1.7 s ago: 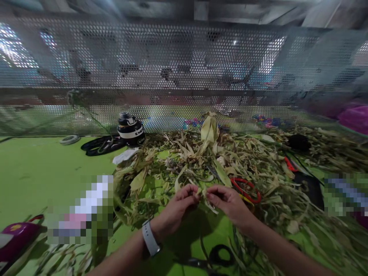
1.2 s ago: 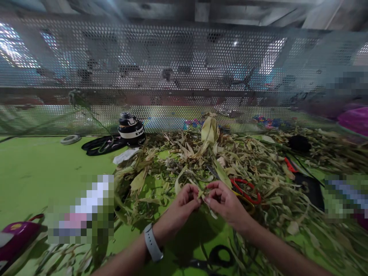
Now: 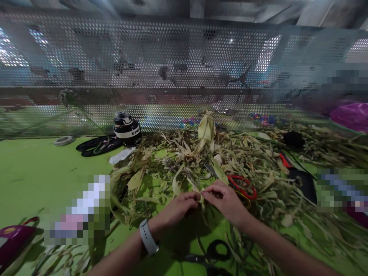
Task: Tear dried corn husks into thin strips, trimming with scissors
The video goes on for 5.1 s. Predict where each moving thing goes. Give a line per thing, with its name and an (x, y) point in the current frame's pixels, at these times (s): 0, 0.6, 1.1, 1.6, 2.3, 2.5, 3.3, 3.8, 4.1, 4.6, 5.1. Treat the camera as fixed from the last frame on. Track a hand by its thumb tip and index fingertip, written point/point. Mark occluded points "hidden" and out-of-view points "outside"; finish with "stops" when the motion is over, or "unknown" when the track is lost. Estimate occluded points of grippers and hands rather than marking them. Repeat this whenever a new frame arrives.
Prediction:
small bundle of corn husk strips: (201, 198) (208, 215) (205, 209) (205, 209) (199, 195) (198, 192) (196, 190) (195, 183) (198, 189) (207, 199) (207, 202)
left hand: (199, 206)/(200, 208) (212, 219)/(213, 234) (210, 204)/(211, 214) (209, 207)/(207, 217) (203, 194)/(201, 201) (199, 189)/(201, 196) (199, 190)/(194, 183) (195, 186)/(193, 179) (202, 191)/(201, 187) (212, 202)/(213, 201) (210, 200)/(211, 207)
right hand: (202, 193)/(203, 196) (203, 191)/(204, 196) (206, 187)/(210, 200) (209, 184)/(216, 194) (211, 182)/(216, 194) (217, 179)/(219, 186) (200, 200)/(206, 209) (199, 207)/(205, 215) (207, 201)/(211, 209) (205, 189)/(201, 194) (207, 183)/(206, 194)

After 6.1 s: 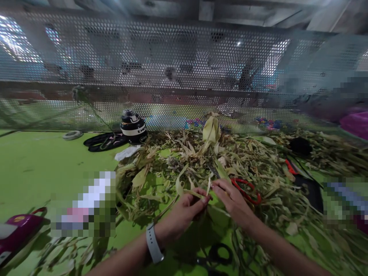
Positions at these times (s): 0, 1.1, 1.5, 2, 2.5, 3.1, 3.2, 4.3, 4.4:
small bundle of corn husk strips: (207, 199) (208, 199) (203, 195) (204, 198) (205, 196) (206, 195) (209, 197) (205, 206) (203, 194)
left hand: (211, 199)/(209, 199) (209, 198)/(209, 205) (204, 194)/(206, 194) (204, 193)/(200, 194) (202, 192)/(209, 191) (202, 195)/(208, 190) (193, 185)/(208, 190) (209, 201)/(207, 203) (204, 192)/(203, 193)
right hand: (213, 188)/(209, 193) (216, 182)/(211, 186) (211, 196)/(206, 193) (208, 198)/(212, 206) (213, 194)/(212, 202) (212, 197)/(207, 205) (215, 195)/(212, 204) (222, 177)/(221, 180) (235, 170)/(233, 171)

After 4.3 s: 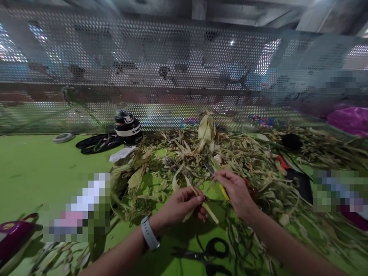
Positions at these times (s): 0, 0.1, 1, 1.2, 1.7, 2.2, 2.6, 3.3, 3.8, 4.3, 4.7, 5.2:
small bundle of corn husk strips: (201, 202) (199, 191) (202, 198) (205, 205) (205, 191) (199, 188) (195, 187) (198, 194) (201, 193) (201, 192) (196, 186) (199, 198)
left hand: (205, 198)/(203, 200) (200, 189)/(200, 190) (207, 202)/(204, 200) (212, 219)/(207, 220) (185, 177)/(193, 176) (202, 189)/(203, 185) (197, 185)/(196, 183) (201, 202)/(206, 194) (200, 193)/(205, 190) (202, 199)/(200, 191) (198, 189)/(195, 184) (200, 206)/(202, 206)
right hand: (218, 174)/(217, 177) (230, 166)/(228, 168) (208, 187)/(209, 195) (204, 194)/(202, 193) (217, 175)/(216, 182) (208, 187)/(206, 183) (201, 202)/(203, 208) (205, 196)/(206, 197) (205, 191)/(207, 196) (206, 189)/(209, 195) (206, 193)/(203, 185) (202, 200)/(201, 200)

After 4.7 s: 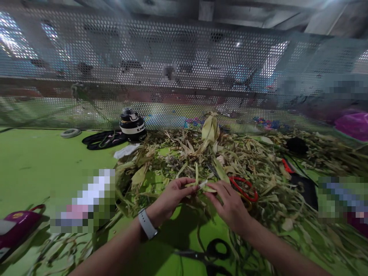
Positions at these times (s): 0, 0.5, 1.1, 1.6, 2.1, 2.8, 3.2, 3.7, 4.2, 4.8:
small bundle of corn husk strips: (199, 186) (201, 198) (204, 189) (205, 190) (204, 188) (204, 190) (205, 190) (205, 190) (202, 192) (202, 192)
left hand: (200, 188)/(198, 184) (202, 206)/(204, 206) (207, 191)/(207, 191) (205, 189)/(206, 183) (203, 187)/(201, 189) (203, 193)/(207, 193) (206, 191)/(205, 193) (205, 193)/(204, 192) (203, 191)/(203, 189) (204, 190)/(202, 190)
right hand: (209, 193)/(206, 185) (204, 200)/(203, 200) (210, 193)/(209, 196) (208, 189)/(209, 197) (210, 188)/(209, 191) (208, 189)/(209, 192) (212, 190)/(212, 190) (213, 191)/(209, 192) (206, 200)/(205, 201) (208, 201)/(204, 197)

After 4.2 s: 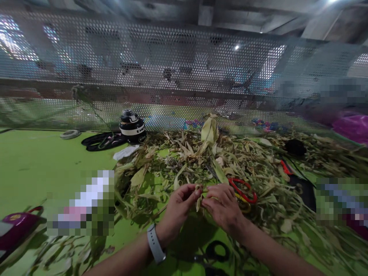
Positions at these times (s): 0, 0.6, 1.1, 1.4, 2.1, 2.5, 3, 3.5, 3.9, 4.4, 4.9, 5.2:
left hand: (202, 192)/(202, 190) (203, 191)/(201, 192) (204, 194)/(204, 196) (206, 198)/(204, 194) (203, 191)/(198, 188) (201, 190)/(198, 187) (198, 188)/(197, 189) (204, 193)/(203, 192) (200, 194)/(202, 191) (200, 196)/(201, 188) (201, 201)/(206, 196) (204, 208)/(208, 189)
right hand: (204, 201)/(204, 202) (207, 202)/(203, 198) (207, 195)/(205, 199) (208, 191)/(207, 198) (206, 197)/(203, 199) (203, 204)/(199, 202) (209, 199)/(201, 193) (207, 194)/(202, 193) (206, 196)/(206, 184) (207, 194)/(210, 180) (208, 198)/(210, 179) (202, 198)/(207, 197)

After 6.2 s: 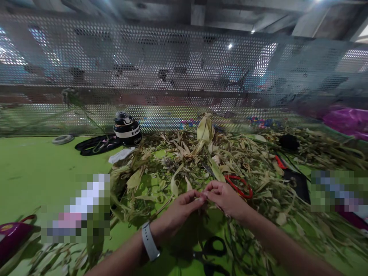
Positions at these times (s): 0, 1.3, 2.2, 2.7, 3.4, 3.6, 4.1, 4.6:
small bundle of corn husk strips: (205, 198) (203, 199) (191, 183) (195, 187) (195, 189) (197, 189) (194, 185) (200, 198)
left hand: (206, 199)/(207, 202) (206, 202)/(204, 207) (193, 182)/(191, 186) (197, 189)/(197, 189) (195, 190)/(197, 191) (200, 193)/(200, 193) (197, 187)/(195, 183) (208, 198)/(204, 202)
right hand: (202, 193)/(207, 195) (206, 185)/(213, 196) (204, 192)/(208, 200) (194, 199)/(193, 206) (194, 198)/(196, 209) (194, 198)/(198, 210) (192, 208)/(199, 221) (204, 190)/(211, 204)

